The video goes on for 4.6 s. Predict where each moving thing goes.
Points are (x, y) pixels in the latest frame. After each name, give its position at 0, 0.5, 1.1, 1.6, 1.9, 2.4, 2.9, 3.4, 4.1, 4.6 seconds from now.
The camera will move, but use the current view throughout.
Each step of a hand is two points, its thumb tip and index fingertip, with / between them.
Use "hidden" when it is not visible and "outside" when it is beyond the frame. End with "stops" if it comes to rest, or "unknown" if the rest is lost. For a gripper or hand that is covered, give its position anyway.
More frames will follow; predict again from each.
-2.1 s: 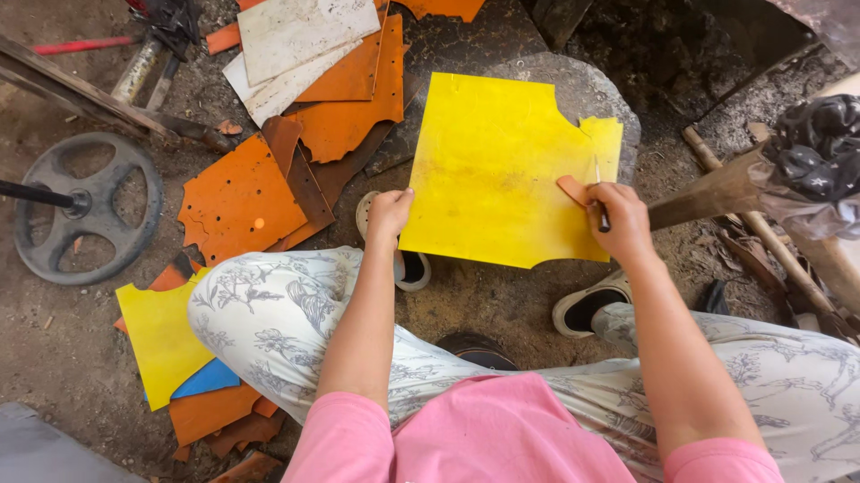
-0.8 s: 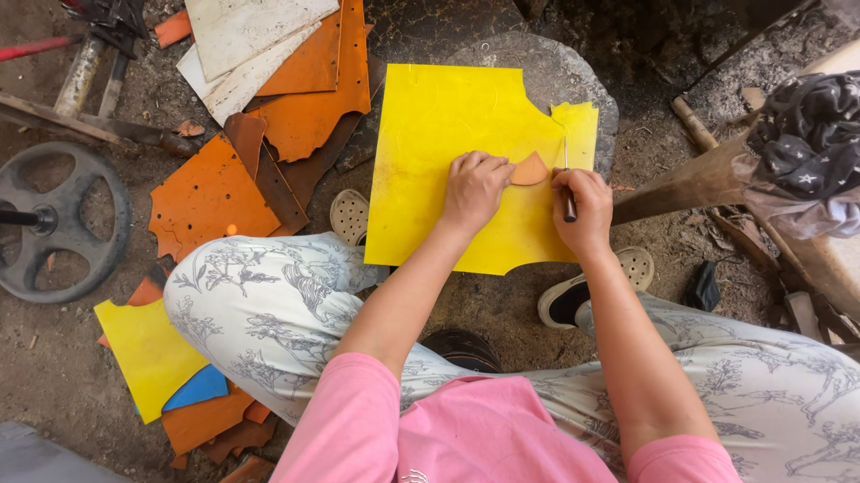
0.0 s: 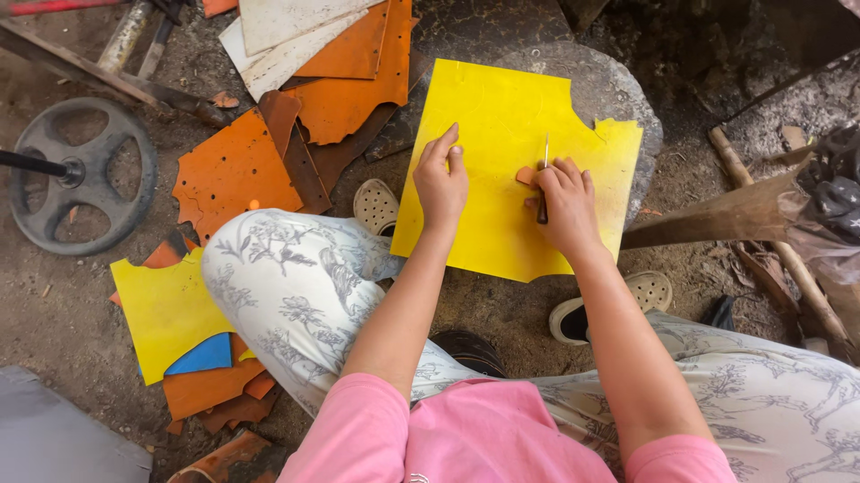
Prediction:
small curved orange template: (528, 176) (546, 182) (567, 189) (561, 179) (561, 180) (560, 182) (568, 185) (567, 185) (552, 181) (560, 188)
awl with dark wooden handle: (543, 188) (583, 184) (691, 175) (669, 186) (613, 192) (614, 194) (677, 193) (665, 189) (621, 193) (613, 201)
left hand: (455, 148)/(457, 127) (448, 149)/(448, 132) (554, 217)/(560, 196) (537, 192)/(555, 185) (542, 194)/(558, 192) (547, 202)/(563, 198) (553, 207)/(569, 198) (563, 196)/(561, 180) (506, 167)/(520, 157) (534, 189)/(539, 182)
right hand: (531, 195)/(538, 182) (578, 167)/(582, 171) (678, 153)/(680, 164) (647, 165)/(648, 176) (586, 192)/(598, 183) (589, 194)/(599, 190) (648, 178)/(662, 183) (638, 178)/(651, 183) (587, 196)/(608, 190) (582, 204)/(596, 199)

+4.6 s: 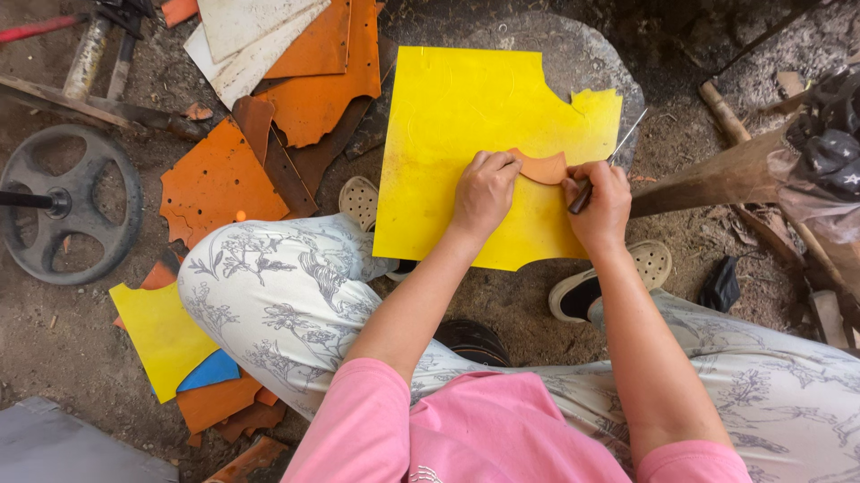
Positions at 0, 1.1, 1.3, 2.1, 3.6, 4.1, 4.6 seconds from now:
awl with dark wooden handle: (597, 176) (606, 175) (607, 176) (618, 169) (714, 127) (706, 126) (700, 129)
left hand: (514, 172)/(519, 164) (521, 175)/(526, 162) (522, 178)/(527, 163) (528, 181)/(532, 162) (553, 226)/(578, 207) (558, 225)/(572, 207) (561, 212)/(550, 178)
right hand: (566, 181)/(579, 175) (571, 175)/(590, 172) (573, 175)/(590, 171) (584, 166)/(601, 167) (719, 122)/(720, 125) (710, 120)/(707, 123) (704, 122)/(701, 126)

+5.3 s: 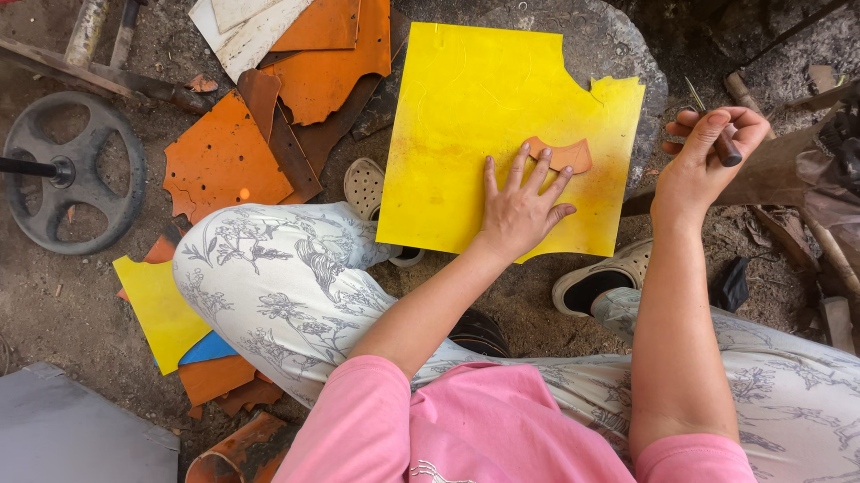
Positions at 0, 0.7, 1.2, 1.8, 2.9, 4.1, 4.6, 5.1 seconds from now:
small curved orange template: (560, 157) (562, 156) (565, 158) (565, 157) (564, 157) (565, 157) (583, 156) (584, 158)
awl with dark wooden handle: (716, 127) (713, 131) (700, 135) (655, 138) (622, 119) (647, 156) (644, 196) (573, 194)
left hand: (572, 212)/(569, 173) (572, 210)/(570, 173) (574, 212)/(574, 174) (573, 210)/(573, 172) (564, 200)/(573, 167) (551, 183)/(570, 166) (559, 148)/(557, 151) (563, 150)/(567, 143)
right hand: (722, 118)/(716, 123) (717, 111)/(716, 118) (703, 116)/(701, 121) (666, 115)/(656, 131) (610, 100)/(625, 124) (637, 137)/(648, 159) (641, 170)/(644, 193) (561, 168)/(561, 185)

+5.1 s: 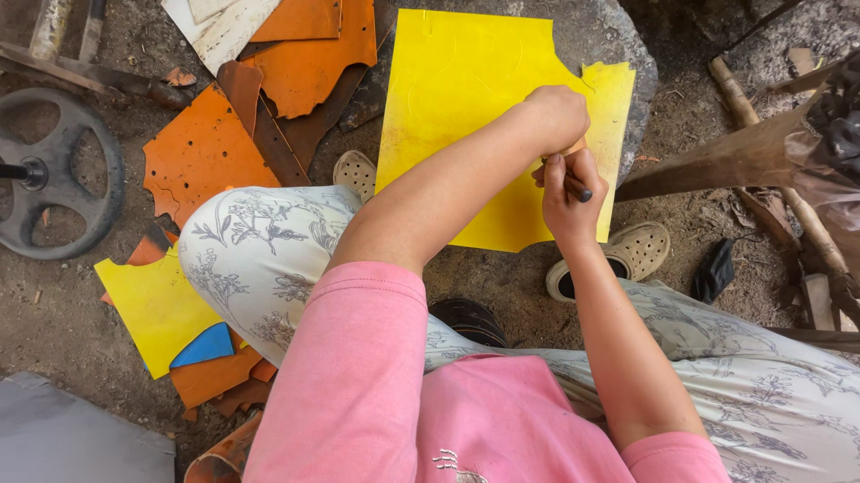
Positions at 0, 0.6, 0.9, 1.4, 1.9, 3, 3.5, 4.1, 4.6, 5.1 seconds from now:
small curved orange template: (576, 145) (573, 148) (576, 154) (575, 151) (573, 145) (568, 139) (558, 139) (566, 147) (562, 146) (575, 196)
awl with dark wooden handle: (568, 181) (567, 181) (607, 175) (646, 164) (646, 157) (625, 127) (575, 104) (577, 91) (615, 115) (665, 149)
left hand: (555, 137)/(559, 131) (554, 142)/(555, 137) (560, 139)/(556, 139) (557, 143)/(551, 147) (542, 159)/(548, 153) (564, 171)/(568, 141) (563, 175)/(567, 145) (560, 173)/(561, 151) (553, 172)/(562, 148) (570, 230)/(571, 199)
right hand: (556, 155)/(557, 172) (553, 157)/(553, 164) (593, 156)/(602, 178) (639, 144)/(650, 167) (641, 136)/(647, 157) (622, 104)/(628, 131) (558, 86)/(576, 111) (566, 68)/(583, 94) (607, 97)/(623, 120) (640, 143)/(642, 144)

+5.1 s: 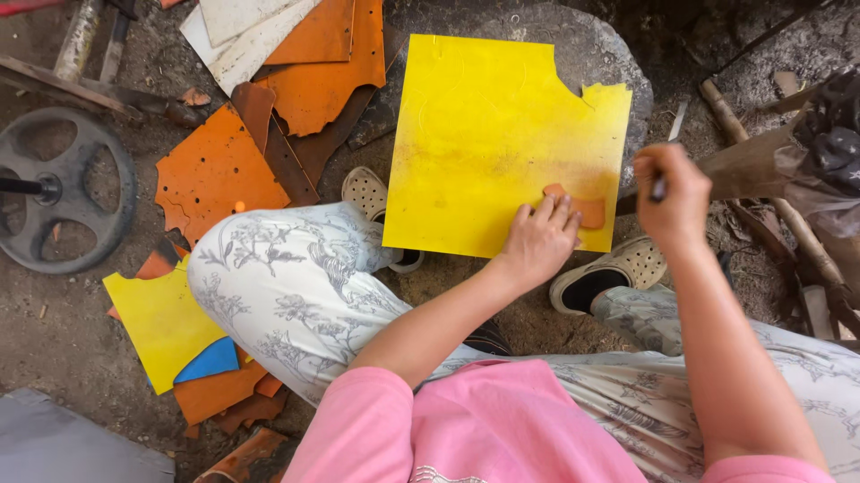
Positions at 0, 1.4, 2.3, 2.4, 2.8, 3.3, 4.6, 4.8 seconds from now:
large yellow plastic sheet: (505, 146) (505, 146) (505, 146) (505, 146) (505, 146) (505, 146) (547, 116) (545, 119)
small curved orange template: (578, 209) (494, 188) (481, 196) (481, 196) (481, 196) (474, 192) (458, 199) (459, 198)
awl with dark wooden handle: (664, 164) (521, 191) (535, 188) (578, 169) (588, 173) (498, 206) (489, 195) (486, 191)
left hand: (574, 242)/(574, 212) (455, 177)/(448, 158) (456, 183)/(453, 161) (445, 180)/(447, 158) (431, 169)/(423, 151) (422, 177)/(425, 165) (434, 186)/(430, 174) (436, 194)/(427, 177)
right hand: (640, 159)/(642, 159) (494, 205)/(511, 196) (513, 194)/(518, 187) (555, 171)/(559, 166) (565, 175)/(573, 174) (476, 223)/(492, 216) (480, 212)/(480, 205) (475, 206)/(477, 203)

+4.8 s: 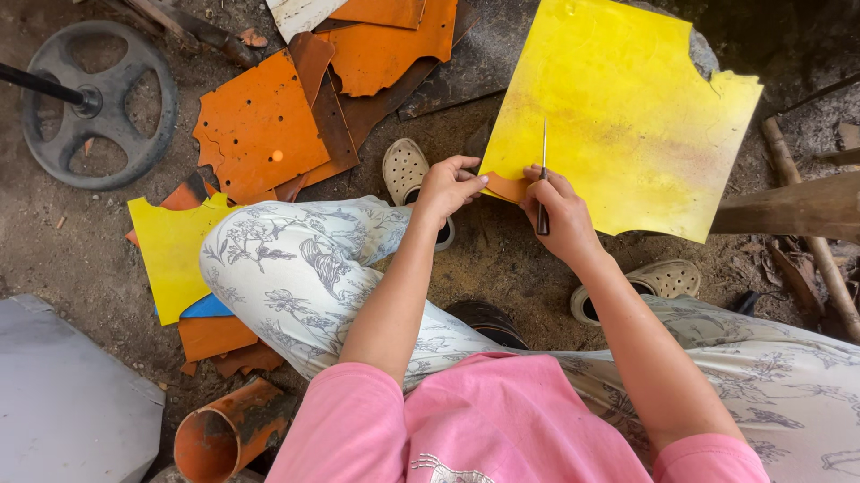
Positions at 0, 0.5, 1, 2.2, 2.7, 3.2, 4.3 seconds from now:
large yellow plastic sheet: (618, 123) (618, 123) (622, 124) (617, 122) (610, 113) (568, 114) (566, 117)
small curved orange template: (508, 188) (515, 187) (521, 195) (512, 193) (551, 187) (625, 192) (645, 189)
awl with dark wooden handle: (543, 185) (606, 178) (600, 192) (548, 202) (585, 190) (652, 196) (682, 207)
left hand: (486, 179)/(478, 162) (483, 175)/(484, 159) (487, 187)/(486, 172) (481, 183)/(478, 170) (464, 165)/(466, 164) (437, 147)/(430, 126) (620, 238)/(632, 204)
right hand: (528, 199)/(532, 195) (580, 188)/(591, 185) (575, 202)/(586, 200) (527, 214)/(536, 205) (554, 204)/(573, 198) (600, 206)/(644, 198) (639, 209)/(673, 206)

